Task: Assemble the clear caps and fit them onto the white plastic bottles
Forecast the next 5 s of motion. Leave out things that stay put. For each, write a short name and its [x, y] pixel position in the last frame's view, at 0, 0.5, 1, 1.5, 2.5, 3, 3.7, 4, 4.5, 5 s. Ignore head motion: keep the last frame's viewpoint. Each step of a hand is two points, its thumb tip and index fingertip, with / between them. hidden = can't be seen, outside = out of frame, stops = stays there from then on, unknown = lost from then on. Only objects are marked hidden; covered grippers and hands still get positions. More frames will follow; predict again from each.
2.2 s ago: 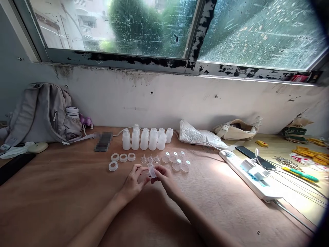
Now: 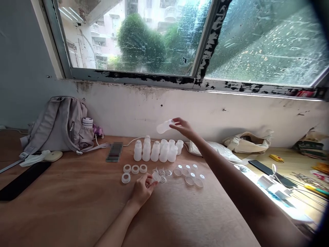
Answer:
screw ring with clear nipple: [155, 178] [161, 183] [162, 186] [162, 188] [159, 182] [161, 186] [157, 184] [158, 184] [160, 188] [162, 189]
white plastic bottle: [164, 127] [181, 193] [172, 191] [172, 193] [175, 186] [176, 187] [171, 181] [171, 181] [174, 187] [178, 189]
left hand: [157, 182]/[153, 180] [162, 188]/[157, 179] [164, 188]/[163, 182] [166, 191]/[163, 183] [160, 184]/[159, 175] [166, 191]/[162, 181] [158, 179]/[159, 184] [163, 191]/[159, 181] [165, 194]/[162, 184] [167, 194]/[166, 188]
right hand: [171, 125]/[171, 121] [174, 178]/[172, 176] [171, 202]/[167, 184] [172, 201]/[169, 187] [186, 178]/[182, 174] [183, 184]/[181, 178] [179, 187]/[177, 177] [177, 185]/[180, 198] [177, 184]/[177, 187] [178, 191]/[179, 182]

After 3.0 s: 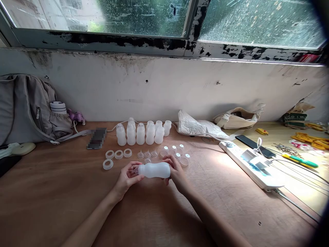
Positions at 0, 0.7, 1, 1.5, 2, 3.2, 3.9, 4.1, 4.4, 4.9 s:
screw ring with clear nipple: [141, 170] [137, 168] [138, 169] [140, 172] [141, 174] [133, 159] [138, 157] [146, 161] [147, 158] [151, 107]
white plastic bottle: [157, 170] [151, 164] [152, 165] [155, 170] [158, 172] [145, 170] [137, 174] [140, 177] [137, 171] [143, 111]
left hand: [144, 176]/[142, 165] [137, 164]/[140, 167] [142, 175]/[139, 165] [144, 178]/[143, 168] [146, 178]/[146, 172] [131, 161]/[132, 157] [138, 167]/[139, 164] [142, 171]/[145, 166] [139, 169]/[137, 156] [129, 161]/[131, 157]
right hand: [165, 165]/[163, 160] [160, 169]/[159, 160] [158, 168]/[162, 179] [158, 166]/[159, 168] [158, 174]/[160, 164] [149, 176]/[150, 168] [150, 180]/[146, 169] [152, 163]/[150, 155] [148, 154]/[146, 155] [151, 106]/[151, 103]

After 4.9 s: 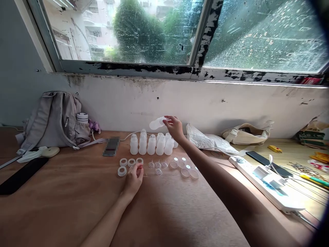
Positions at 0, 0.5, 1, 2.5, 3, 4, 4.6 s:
screw ring with clear nipple: [164, 121] [163, 146] [153, 162] [161, 175] [161, 177] [167, 175] [162, 117]
white plastic bottle: [156, 124] [151, 154] [141, 169] [149, 178] [148, 179] [153, 181] [155, 123]
clear dome cap: [174, 163] [174, 163] [174, 163] [169, 174] [168, 177] [170, 174] [165, 115]
left hand: [143, 168]/[144, 165] [142, 168]/[137, 156] [141, 167]/[142, 166] [149, 173]/[150, 175] [149, 173]/[148, 177] [158, 184]/[152, 177] [146, 176]/[148, 171]
right hand: [164, 120]/[164, 117] [165, 145]/[162, 142] [175, 164]/[172, 159] [174, 174]/[170, 168] [172, 177]/[168, 171] [174, 175]/[168, 167] [163, 117]/[163, 112]

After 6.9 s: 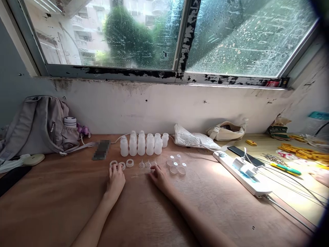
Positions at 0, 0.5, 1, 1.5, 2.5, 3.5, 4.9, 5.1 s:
white screw ring: [113, 171] [143, 178] [144, 179] [148, 182] [146, 185] [145, 184] [146, 186] [146, 187]
clear silicone nipple: [152, 171] [152, 177] [149, 179] [149, 180] [147, 182] stops
left hand: [122, 172]/[124, 167] [147, 182]/[146, 173] [147, 181]/[147, 173] [149, 185]/[149, 176] [145, 182]/[145, 185] [144, 180]/[146, 178] [146, 179]/[145, 183] [145, 180]/[145, 184]
right hand: [151, 174]/[150, 170] [154, 177]/[151, 171] [149, 179]/[148, 176] [149, 177]/[147, 176] [148, 182]/[147, 182] [146, 180]/[145, 178] stops

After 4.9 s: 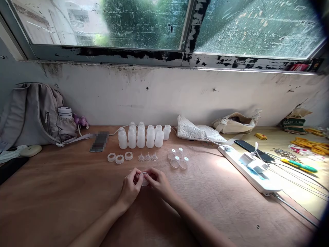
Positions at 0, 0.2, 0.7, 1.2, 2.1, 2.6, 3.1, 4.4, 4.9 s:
right hand: [145, 174]/[141, 174] [144, 175]/[142, 174] [144, 174]/[145, 173] [144, 175]/[143, 177] stops

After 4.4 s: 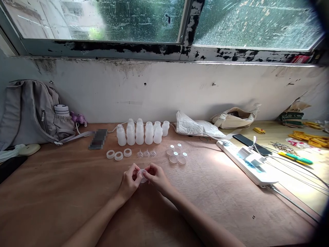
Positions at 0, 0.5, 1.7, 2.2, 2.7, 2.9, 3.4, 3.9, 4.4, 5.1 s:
white screw ring: [143, 176] [142, 172] [141, 177] [140, 176] [139, 175] [134, 171] [135, 169] [134, 167] [136, 167] [138, 167]
clear silicone nipple: [143, 174] [142, 170] [139, 177] [139, 176] [138, 173] [133, 169] [135, 166] stops
white plastic bottle: [149, 125] [149, 125] [149, 125] [149, 125] [149, 125] [149, 125] [149, 125] [149, 118] [155, 149] [150, 168]
left hand: [142, 172]/[140, 175] [143, 173]/[142, 171] [141, 174]/[144, 172] [142, 174]/[141, 171] [143, 174]/[142, 170] [139, 170]/[139, 167] [137, 166]/[135, 164] stops
right hand: [142, 171]/[145, 174] [146, 173]/[144, 172] [142, 170]/[141, 168] [145, 168]/[145, 173] [143, 169]/[145, 173] [150, 145]/[151, 147] [152, 125]/[148, 120] [154, 115]/[152, 110] [155, 144]/[158, 138] [146, 176]/[147, 165]

